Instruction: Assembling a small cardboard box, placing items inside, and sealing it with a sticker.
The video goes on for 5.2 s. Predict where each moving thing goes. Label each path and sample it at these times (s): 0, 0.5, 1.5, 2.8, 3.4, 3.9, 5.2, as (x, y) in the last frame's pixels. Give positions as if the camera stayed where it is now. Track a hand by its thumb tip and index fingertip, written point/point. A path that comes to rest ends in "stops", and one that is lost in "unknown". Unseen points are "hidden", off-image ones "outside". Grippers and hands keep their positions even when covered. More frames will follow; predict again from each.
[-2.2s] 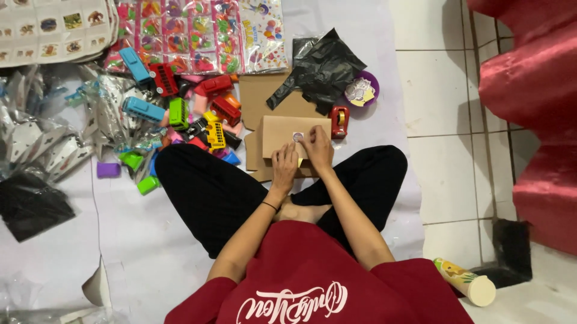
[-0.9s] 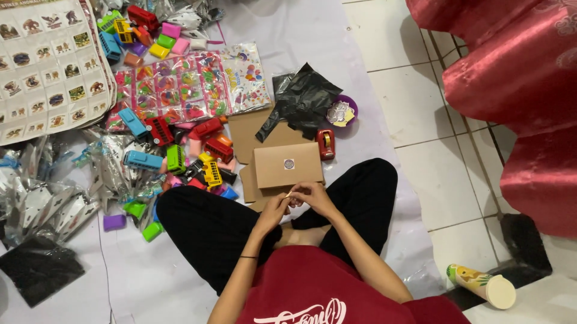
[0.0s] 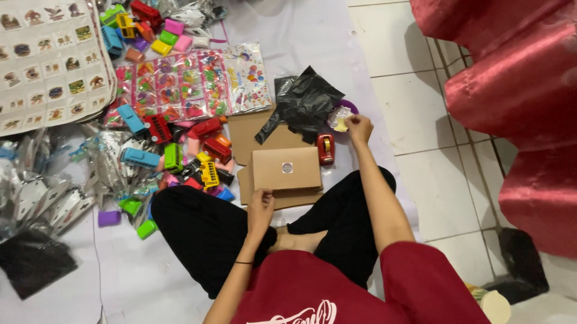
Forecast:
small cardboard box with round sticker: (286, 168) (287, 170) (284, 163) (238, 61) (235, 62) (238, 61) (237, 67)
left hand: (271, 199)/(270, 192) (264, 174)/(252, 175) (258, 166)/(254, 169) (237, 194)/(244, 191) (237, 185)/(244, 181) (247, 170)/(237, 165) (234, 72)/(224, 83)
right hand: (344, 120)/(348, 118) (340, 143)/(336, 142) (315, 159)/(312, 155) (263, 60)/(262, 62) (258, 64)/(268, 61) (296, 137)/(302, 128) (244, 90)/(254, 92)

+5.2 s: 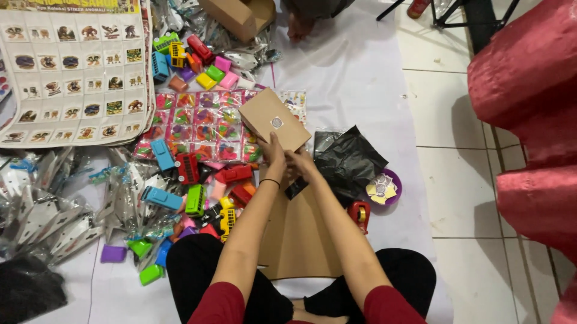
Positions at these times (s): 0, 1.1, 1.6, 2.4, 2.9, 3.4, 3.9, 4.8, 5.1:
small cardboard box with round sticker: (275, 122) (296, 123) (298, 123) (300, 178) stops
die-cut cardboard box sheet: (302, 225) (302, 225) (302, 225) (302, 225) (310, 243) (313, 252) (308, 249) (318, 308) outside
left hand: (272, 130)/(258, 136) (278, 130)/(275, 130) (277, 130)/(267, 127) (284, 244)/(262, 230) (273, 253)/(267, 247) (275, 257)/(269, 259) (264, 250)/(258, 248) (259, 264)/(254, 247) (271, 301)/(265, 268)
right hand: (279, 150)/(288, 149) (302, 140)/(309, 137) (303, 142)/(308, 138) (330, 250)/(344, 238) (343, 251)/(352, 245) (347, 250)/(351, 247) (348, 256)/(352, 251) (385, 296)/(384, 281) (394, 292)/(407, 257)

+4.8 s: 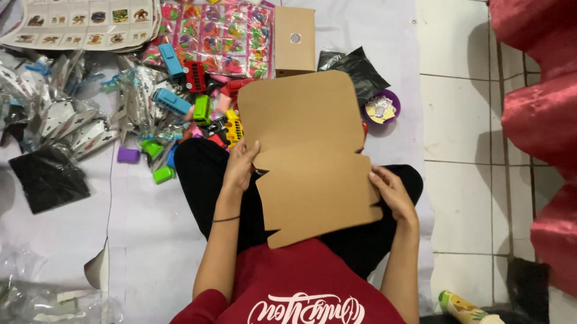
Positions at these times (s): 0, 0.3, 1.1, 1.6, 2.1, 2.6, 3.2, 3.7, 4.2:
die-cut cardboard box sheet: (308, 155) (315, 153) (352, 109) (306, 109) (293, 100) (310, 98) (306, 115) stops
left hand: (260, 138)/(256, 129) (269, 138)/(265, 123) (205, 159)/(252, 136) (282, 149)/(279, 141) (261, 156)/(273, 134) (296, 155)/(292, 144) (285, 169)/(292, 163) (294, 157)/(290, 157) (289, 155)/(282, 157)
right hand: (368, 172)/(369, 166) (374, 150)/(390, 127) (393, 140)/(404, 138) (330, 171)/(357, 140) (307, 171)/(294, 166) (315, 156)/(304, 151) (308, 167)/(306, 162) (322, 160)/(323, 161) (322, 161)/(330, 159)

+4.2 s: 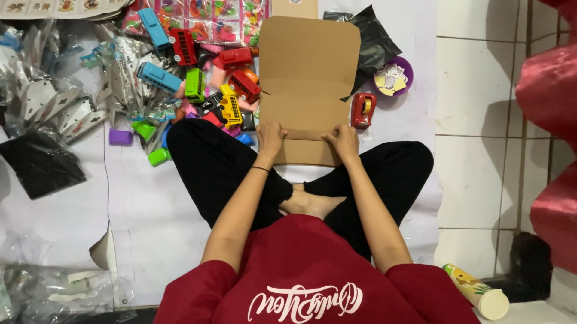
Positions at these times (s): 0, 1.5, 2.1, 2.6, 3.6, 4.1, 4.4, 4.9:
die-cut cardboard box sheet: (307, 86) (305, 86) (305, 87) (306, 87) (301, 89) (301, 90) (300, 101) (300, 131)
left hand: (287, 131)/(280, 133) (284, 134)/(264, 121) (283, 133)/(263, 119) (308, 142)/(304, 135) (316, 134)/(308, 113) (317, 135)/(308, 111) (316, 137)/(305, 112) (324, 137)/(305, 116)
right hand: (323, 137)/(332, 135) (324, 150)/(319, 132) (332, 149)/(334, 130) (317, 140)/(317, 137) (330, 118)/(330, 110) (321, 55)/(329, 16) (327, 76)/(323, 66) (323, 153)/(312, 143)

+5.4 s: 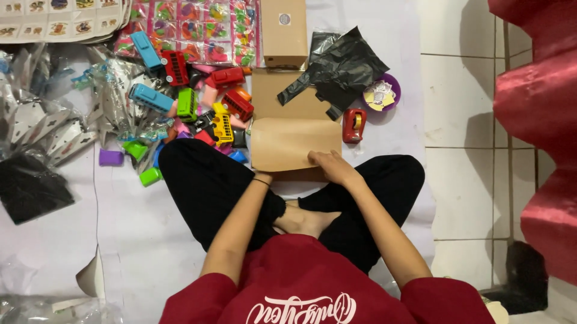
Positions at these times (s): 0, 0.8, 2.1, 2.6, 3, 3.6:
die-cut cardboard box sheet: (297, 144) (298, 147) (298, 150) (296, 142) (298, 126) (297, 129)
left hand: (305, 156)/(295, 137) (251, 144)/(256, 126) (280, 132)/(262, 114) (283, 157)/(291, 136) (303, 154)/(299, 131) (308, 148)/(291, 123)
right hand: (326, 166)/(309, 151) (288, 136)/(290, 116) (319, 143)/(326, 120) (321, 171)/(304, 149) (325, 96)/(322, 90) (326, 100)/(312, 90)

